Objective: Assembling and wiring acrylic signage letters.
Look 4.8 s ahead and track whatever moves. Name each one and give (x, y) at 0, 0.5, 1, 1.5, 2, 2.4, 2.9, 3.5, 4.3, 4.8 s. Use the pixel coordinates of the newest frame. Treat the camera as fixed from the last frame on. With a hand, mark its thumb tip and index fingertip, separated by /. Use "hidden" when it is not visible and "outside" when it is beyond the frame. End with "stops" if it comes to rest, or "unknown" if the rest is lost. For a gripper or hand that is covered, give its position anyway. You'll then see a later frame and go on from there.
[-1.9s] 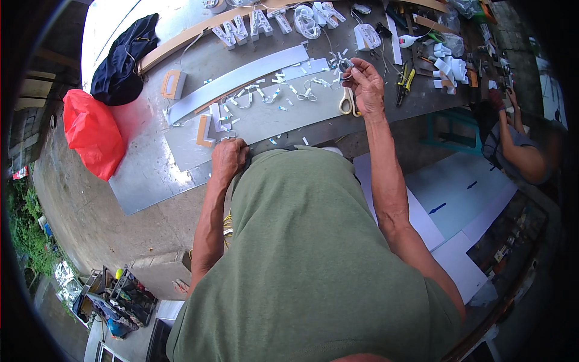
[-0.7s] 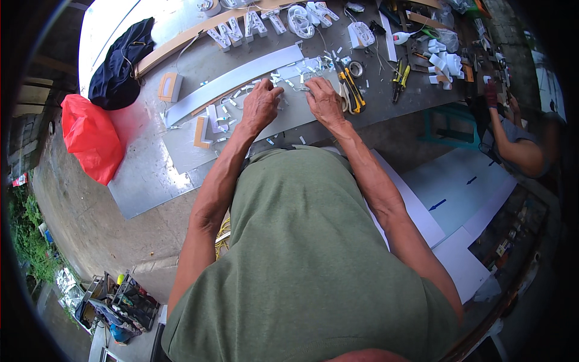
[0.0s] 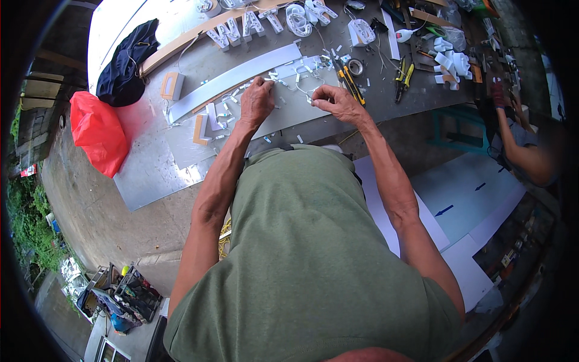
short white LED module string: (308, 98) (372, 74) (325, 91) (318, 100) (328, 101) (336, 97) (338, 87) stops
long white LED module string: (248, 88) (227, 98) (235, 85) stops
left hand: (269, 92)/(273, 84) (200, 123)/(200, 116) (315, 89)/(309, 76) (311, 87)/(313, 88) (321, 90)/(322, 91) (329, 90)/(329, 91) (334, 89)/(331, 86) (337, 91)/(336, 83) (326, 87)/(325, 86) (327, 89)/(323, 81)
right hand: (316, 105)/(315, 100) (369, 76)/(363, 70) (321, 91)/(319, 94) (326, 86)/(320, 77) (329, 85)/(324, 82) (335, 84)/(331, 81) (340, 86)/(338, 84) (341, 86)/(337, 88) (345, 87)/(340, 92) (346, 88)/(341, 92)

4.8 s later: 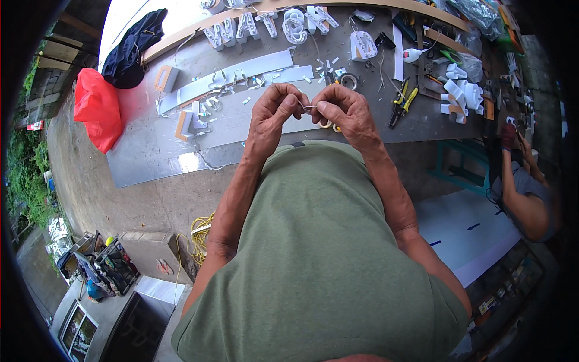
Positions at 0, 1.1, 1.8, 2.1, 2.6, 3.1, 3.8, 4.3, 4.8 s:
short white LED module string: (305, 107) (308, 107) (294, 106) (301, 136) (310, 111) (310, 114) (309, 120) (280, 120) (263, 117)
left hand: (298, 103)/(298, 94) (308, 111)/(305, 108) (306, 114)/(301, 99) (318, 127)/(300, 83) (317, 122)/(313, 106) (310, 118)/(310, 116) (315, 115)/(314, 113) (292, 105)/(293, 106) (261, 106)/(263, 105)
right hand: (320, 105)/(316, 108) (318, 109)/(315, 103) (378, 82)/(377, 79) (329, 106)/(319, 99) (322, 110)/(321, 106) (321, 114)/(320, 110) (367, 79)/(369, 80) (352, 110)/(351, 106) (397, 81)/(397, 78)

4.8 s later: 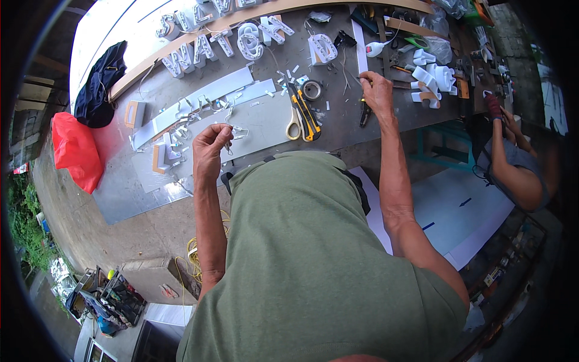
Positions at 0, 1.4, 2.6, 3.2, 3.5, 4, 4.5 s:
short white LED module string: (232, 140) (254, 128) (244, 142) (264, 125) (264, 125) (263, 125) (272, 129)
short white wire piece: (359, 81) (295, 161) (295, 137) (291, 150) (272, 125) (271, 124) (277, 133)
left hand: (228, 130)/(230, 128) (281, 123)/(280, 123) (240, 109)/(253, 106) (279, 123)/(280, 115) (277, 119)/(276, 119) (277, 123)/(278, 122) (281, 128)/(280, 127)
right hand: (362, 79)/(362, 75) (291, 122)/(289, 123) (312, 106)/(309, 109) (297, 98)/(294, 102) (281, 116)/(280, 115) (280, 126)/(283, 117) (284, 115)/(279, 108)

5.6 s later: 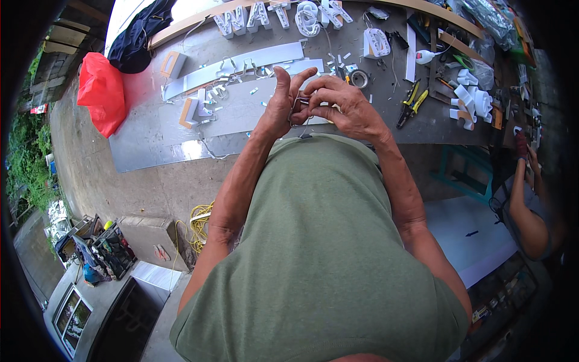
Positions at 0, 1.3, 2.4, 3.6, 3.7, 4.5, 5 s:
short white LED module string: (299, 102) (304, 116) (307, 111) (318, 117) (317, 117) (310, 112) (310, 109)
short white wire piece: (305, 100) (319, 106) (314, 105) (327, 107) (327, 107) (323, 100) (321, 100)
left hand: (272, 67)/(316, 74) (315, 102)/(321, 110) (311, 96)/(320, 89) (321, 105)/(327, 101) (323, 108)/(328, 103) (317, 98)/(321, 91) (313, 93)/(318, 87)
right hand: (312, 113)/(315, 109) (330, 109)/(329, 105) (330, 106)/(328, 106) (335, 103)/(335, 100) (335, 103)/(335, 100) (334, 108)/(330, 100) (332, 110)/(327, 101)

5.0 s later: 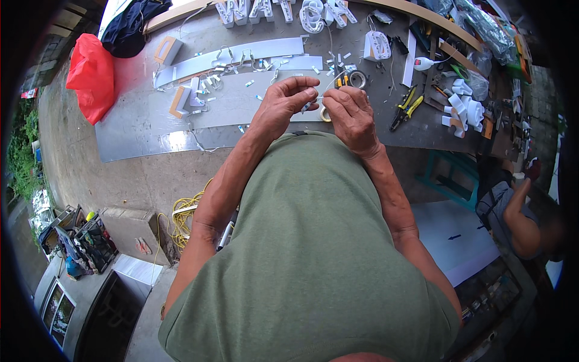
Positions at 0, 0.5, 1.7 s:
short white LED module string: (308, 106) (308, 107) (317, 99)
left hand: (313, 90)/(317, 84) (316, 94)/(319, 89) (322, 103)/(326, 89)

